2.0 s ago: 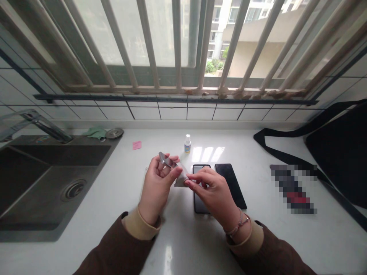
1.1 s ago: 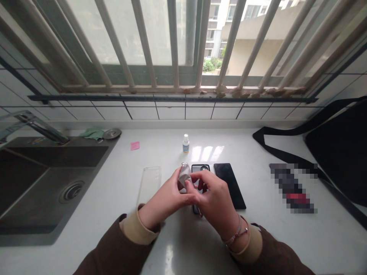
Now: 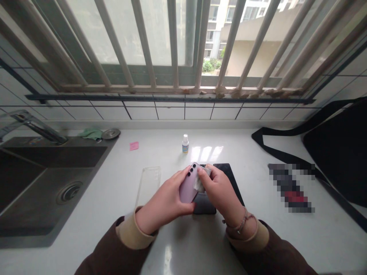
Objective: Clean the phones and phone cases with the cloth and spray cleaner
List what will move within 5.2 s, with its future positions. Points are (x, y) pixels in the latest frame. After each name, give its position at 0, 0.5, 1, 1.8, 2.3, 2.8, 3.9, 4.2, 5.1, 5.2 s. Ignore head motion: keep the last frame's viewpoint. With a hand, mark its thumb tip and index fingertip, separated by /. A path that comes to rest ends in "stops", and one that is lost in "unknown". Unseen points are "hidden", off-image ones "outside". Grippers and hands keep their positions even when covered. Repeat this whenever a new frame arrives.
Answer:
lilac smartphone: (189, 186) (190, 188) (189, 197) (192, 211) (192, 212) (191, 208) (148, 202) (138, 195) (145, 191) (146, 190)
gray cleaning cloth: (201, 179) (200, 182) (201, 183) (210, 187) (213, 187) (213, 181) (206, 184) (205, 188) stops
left hand: (195, 204)/(196, 166) (191, 207)/(196, 170) (199, 213)/(203, 191) (200, 232)/(213, 200) (200, 235)/(216, 201) (189, 229)/(213, 210) (142, 188)/(162, 182) (136, 184)/(148, 181) (142, 188)/(139, 184) (144, 190)/(139, 184)
right hand: (197, 168)/(203, 181) (205, 164)/(202, 178) (194, 179)/(194, 174) (200, 164)/(195, 172) (203, 166)/(199, 173) (205, 162)/(202, 178) (203, 162)/(205, 172) (198, 167)/(202, 173) (198, 171)/(201, 174) (198, 171)/(202, 175)

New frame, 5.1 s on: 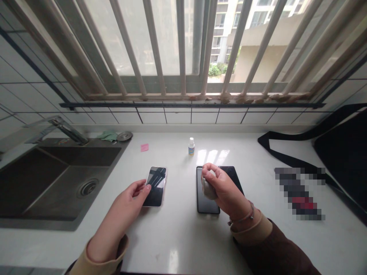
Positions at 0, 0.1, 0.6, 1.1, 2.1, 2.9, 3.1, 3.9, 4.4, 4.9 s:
lilac smartphone: (155, 186) (156, 186) (155, 187) (162, 181) stops
gray cleaning cloth: (209, 187) (209, 187) (209, 188) (210, 188) (197, 172) (198, 175) (209, 171) (213, 173) (209, 175) (191, 192)
black-rimmed translucent phone case: (205, 194) (205, 194) (205, 194) (205, 194) (205, 194) (205, 194) (205, 194) (200, 184) (198, 178) (192, 174)
left hand: (152, 184)/(149, 181) (153, 186)/(149, 182) (158, 189)/(145, 181) (166, 185)/(156, 174) (194, 169)/(192, 173) (195, 170)/(197, 174) (197, 176)/(194, 180) (191, 180)/(194, 176) (203, 186)/(206, 173) (185, 162)/(206, 169)
right hand: (202, 170)/(205, 174) (202, 171)/(206, 174) (203, 170)/(207, 174) (204, 169)/(206, 174) (203, 166)/(205, 164) (201, 167)/(200, 172) (212, 162)/(212, 170) (220, 162)/(217, 169) (214, 163)/(210, 170) (190, 194)/(191, 194)

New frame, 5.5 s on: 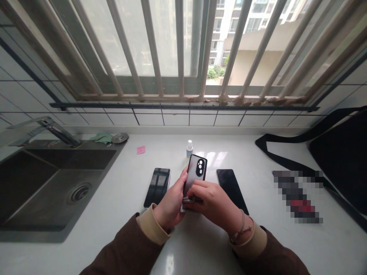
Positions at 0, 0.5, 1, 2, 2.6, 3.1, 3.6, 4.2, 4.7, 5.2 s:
gray cleaning cloth: (191, 201) (189, 199) (192, 192) (211, 175) (215, 171) (203, 183) (194, 200) (191, 205) (192, 195) (209, 177)
black-rimmed translucent phone case: (196, 179) (190, 177) (194, 179) (202, 194) (199, 188) (194, 181) (185, 175) (185, 176) (193, 180) (202, 196)
left hand: (189, 171)/(195, 164) (183, 169)/(192, 164) (187, 170)/(197, 164) (199, 181)/(204, 173) (194, 175)/(201, 168) (188, 173)/(192, 160) (177, 165)/(184, 158) (177, 166)/(198, 171) (186, 169)/(197, 163) (196, 178)/(208, 176)
right hand: (183, 205)/(189, 202) (181, 201)/(192, 202) (187, 192)/(196, 196) (209, 167)/(215, 178) (212, 166)/(220, 176) (199, 173)/(210, 183) (188, 195)/(196, 198) (185, 211)/(193, 205) (187, 194)/(200, 197) (207, 170)/(220, 181)

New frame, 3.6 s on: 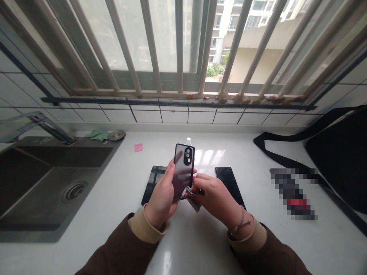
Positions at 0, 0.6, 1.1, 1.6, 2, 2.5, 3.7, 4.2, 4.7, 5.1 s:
gray cleaning cloth: (193, 198) (190, 203) (190, 193) (208, 175) (211, 174) (201, 181) (192, 195) (190, 200) (195, 189) (212, 172)
black-rimmed translucent phone case: (183, 173) (185, 174) (193, 178) (201, 194) (201, 196) (197, 191) (187, 175) (188, 175) (194, 175) (204, 184)
left hand: (176, 163)/(182, 155) (175, 163)/(197, 169) (185, 167)/(196, 161) (195, 176)/(207, 174) (195, 178)/(209, 180) (191, 172)/(210, 181) (177, 164)/(197, 164) (179, 166)/(199, 165) (188, 172)/(195, 161) (200, 182)/(208, 171)
right hand: (187, 193)/(195, 196) (183, 209)/(192, 203) (185, 192)/(198, 195) (206, 167)/(219, 179) (208, 167)/(220, 177) (194, 180)/(210, 187) (191, 192)/(194, 191) (185, 200)/(189, 199) (193, 185)/(197, 189) (210, 169)/(214, 176)

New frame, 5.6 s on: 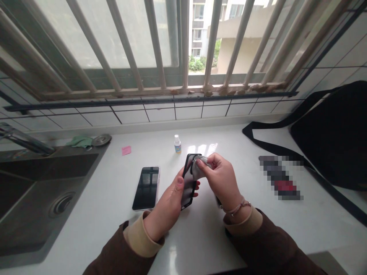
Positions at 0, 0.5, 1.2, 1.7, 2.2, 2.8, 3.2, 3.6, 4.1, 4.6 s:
gray cleaning cloth: (199, 167) (196, 172) (189, 181) (177, 194) (186, 181) (197, 172) (203, 166) (208, 159) (193, 174) (183, 186)
black-rimmed translucent phone case: (190, 182) (187, 181) (177, 173) (176, 172) (174, 170) (187, 175) (192, 173) (180, 166) (183, 174) (184, 173)
left hand: (181, 176)/(190, 164) (178, 171)/(189, 165) (168, 167)/(172, 154) (168, 166)/(182, 159) (167, 169)/(178, 159) (181, 174)/(190, 174) (188, 177)/(193, 180) (187, 176)/(174, 158) (190, 183)/(180, 164) (184, 182)/(178, 165)
right hand: (197, 161)/(205, 169) (193, 166)/(202, 171) (185, 176)/(194, 179) (174, 194)/(183, 195) (182, 181)/(190, 182) (194, 166)/(200, 171) (201, 159)/(205, 166) (210, 153)/(213, 159) (189, 169)/(195, 173) (183, 182)/(187, 186)

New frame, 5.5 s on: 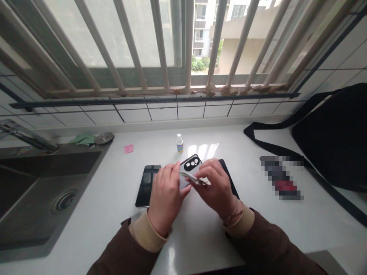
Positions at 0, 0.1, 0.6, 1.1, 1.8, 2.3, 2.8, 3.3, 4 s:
gray cleaning cloth: (193, 179) (187, 187) (207, 164) (212, 160) (194, 170) (207, 159) (233, 174) (212, 167) (196, 176)
black-rimmed translucent phone case: (186, 172) (187, 172) (195, 179) (186, 172) (185, 174) (191, 175) (193, 174) (198, 186) (186, 185)
left hand: (183, 180)/(181, 163) (179, 179)/(182, 163) (194, 185)/(193, 168) (191, 182)/(181, 162) (190, 183)/(183, 164) (195, 187)/(187, 164) (199, 189)/(191, 168) (204, 206)/(200, 177) (195, 179)/(195, 175)
right hand: (189, 177)/(196, 180) (184, 184)/(191, 185) (207, 157)/(213, 165) (214, 153)/(220, 163) (194, 165)/(200, 167) (210, 150)/(209, 152) (231, 155)/(220, 167) (207, 157)/(200, 151) (193, 172)/(200, 173)

